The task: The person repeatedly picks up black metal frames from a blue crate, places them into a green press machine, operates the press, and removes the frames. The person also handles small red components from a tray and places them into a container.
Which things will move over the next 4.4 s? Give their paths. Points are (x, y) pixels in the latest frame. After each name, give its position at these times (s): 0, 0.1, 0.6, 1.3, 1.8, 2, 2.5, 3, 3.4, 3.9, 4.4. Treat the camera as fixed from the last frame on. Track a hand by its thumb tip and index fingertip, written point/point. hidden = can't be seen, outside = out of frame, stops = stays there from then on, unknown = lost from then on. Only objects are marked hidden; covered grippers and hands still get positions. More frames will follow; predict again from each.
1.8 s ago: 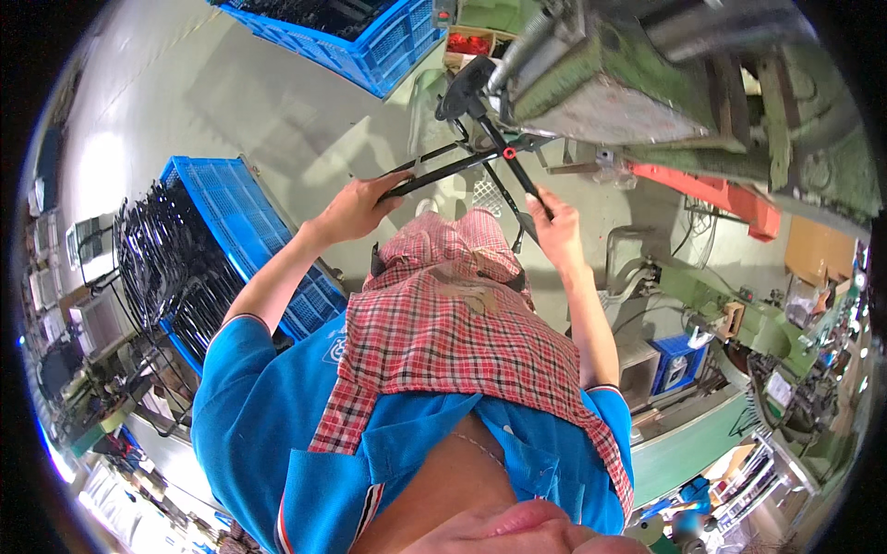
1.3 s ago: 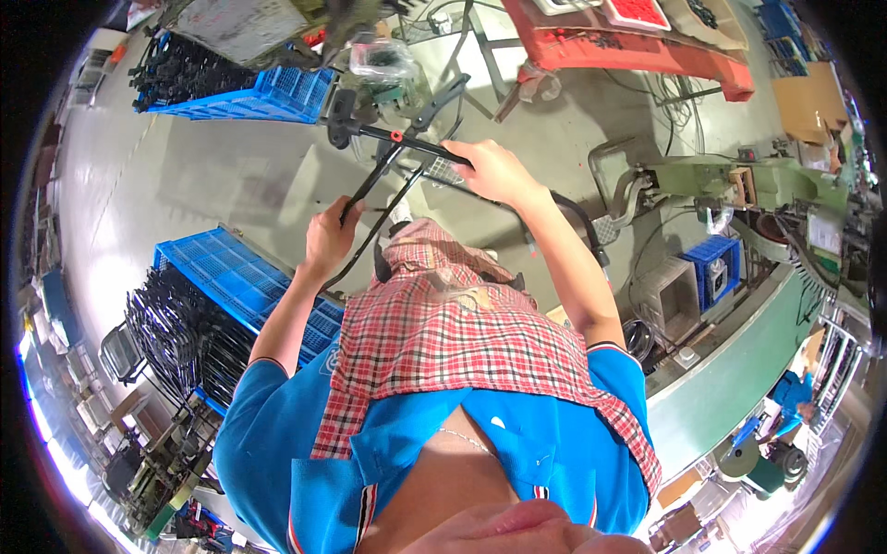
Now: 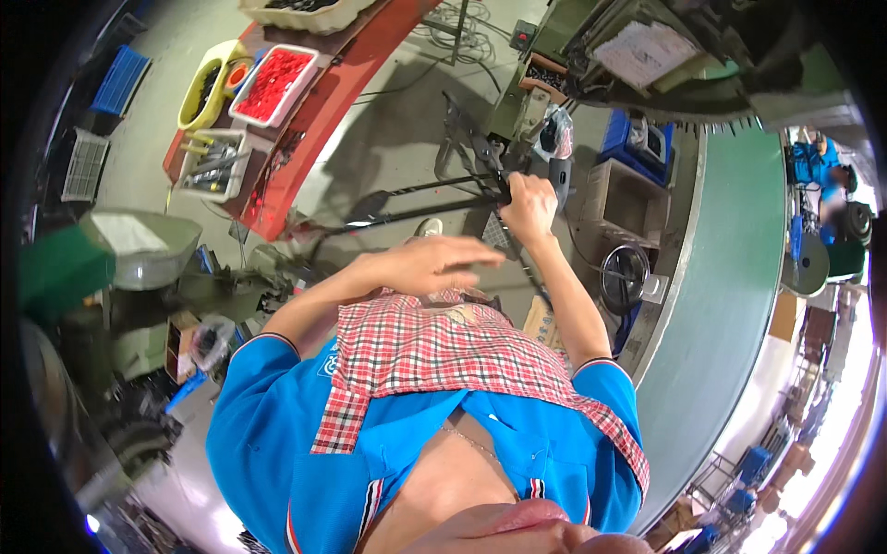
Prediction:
black metal tube frame: (464, 205) (472, 191) (506, 144) (508, 151) (507, 153) (503, 156) (503, 154) (502, 152) (512, 151) (512, 142) (515, 134)
small black plastic part: hidden hidden hidden hidden hidden hidden hidden hidden hidden (544, 71) (535, 98)
left hand: (467, 253)/(490, 226) (476, 157)/(503, 126) (524, 93)/(524, 84) (520, 99)/(523, 90) (522, 96)/(522, 91) (522, 97)/(522, 92) (525, 100)/(524, 94) (538, 90)/(535, 82) (530, 76)/(532, 77) (543, 71)/(544, 69) (536, 86)/(539, 94)
right hand: (508, 196)/(515, 187) (525, 182)/(527, 175) (556, 140)/(563, 126) (549, 148)/(555, 135) (555, 159)/(560, 140) (553, 161)/(558, 140) (551, 150)/(555, 130) (546, 154)/(555, 126) (542, 154)/(549, 136) (536, 150)/(552, 150) (540, 136)/(549, 124)

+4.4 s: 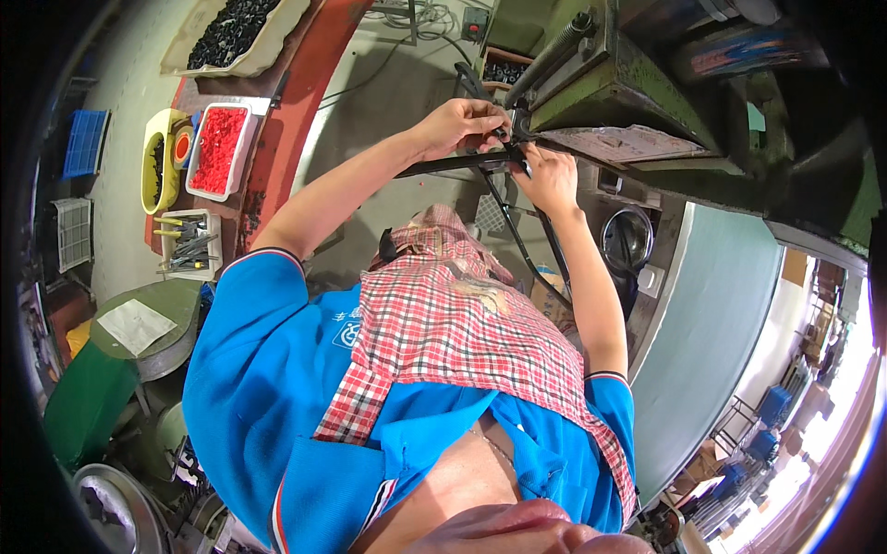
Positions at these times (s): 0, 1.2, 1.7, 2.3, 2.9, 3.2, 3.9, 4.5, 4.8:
black metal tube frame: (485, 166) (494, 164) (490, 155) (491, 163) (493, 167) (495, 165) (499, 164) (556, 328) (638, 385)
left hand: (500, 120)/(506, 125) (472, 155)/(510, 132) (482, 140)/(517, 132) (446, 148)/(453, 129) (447, 153)/(447, 140) (447, 154)/(446, 141) (438, 164)/(437, 153) (457, 321)/(476, 310) (541, 334)/(566, 338)
right hand: (513, 165)/(523, 148) (515, 163)/(528, 142) (527, 150)/(529, 134) (539, 190)/(552, 167) (535, 205)/(544, 213) (537, 205)/(545, 208) (535, 223)/(544, 222) (558, 388)/(567, 381) (607, 433)/(611, 432)

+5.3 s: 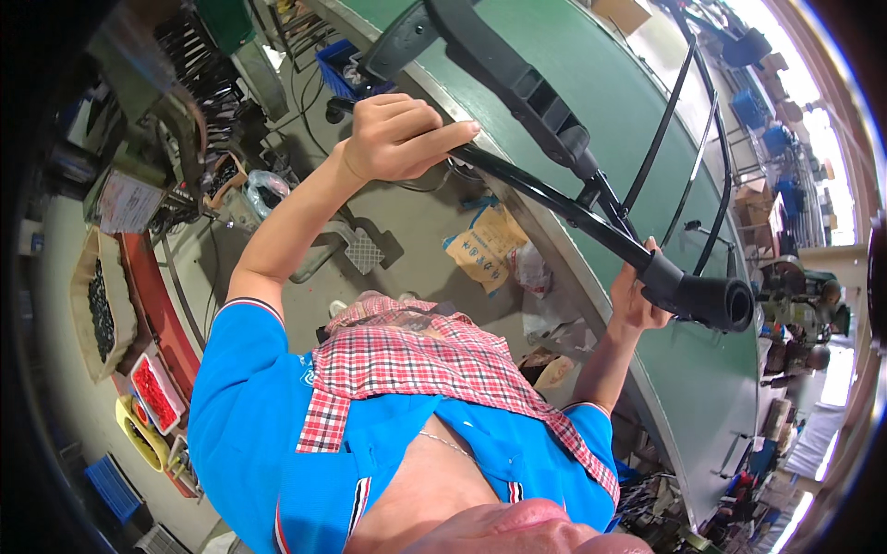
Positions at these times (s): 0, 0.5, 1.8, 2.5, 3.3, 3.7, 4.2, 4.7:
black metal tube frame: (610, 173) (624, 148) (387, 94) stops
left hand: (447, 137)/(477, 127) (474, 89)/(502, 88) (281, 378)/(279, 375) (276, 356)/(277, 357) (234, 255)/(230, 252) (217, 386)/(221, 385) (213, 421)/(215, 421) (220, 364)/(220, 360)
right hand: (632, 249)/(647, 244) (639, 221)/(652, 216) (301, 196)/(303, 191) (293, 195)/(295, 189) (248, 240)/(252, 246) (254, 204)/(253, 205) (247, 207)/(247, 209) (284, 200)/(283, 194)

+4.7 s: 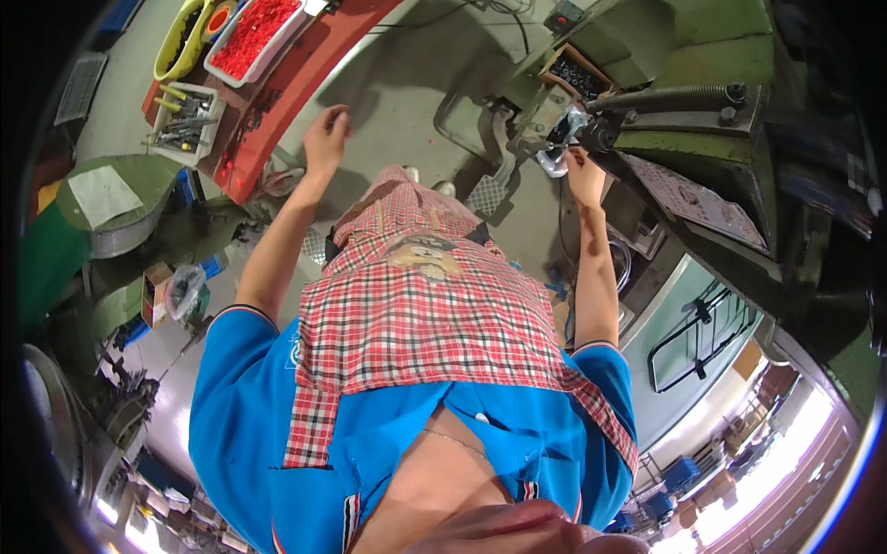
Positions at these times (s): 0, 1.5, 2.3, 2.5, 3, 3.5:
left hand: (343, 117)/(345, 111) (300, 223)/(296, 222) (172, 357)/(175, 352) (173, 355)/(177, 353) (174, 356)/(180, 356) (198, 322)/(208, 323)
right hand: (562, 151)/(566, 146) (316, 213)/(309, 208) (289, 247)/(289, 248) (295, 249)/(295, 248) (323, 263)/(321, 261) (412, 271)/(405, 265)

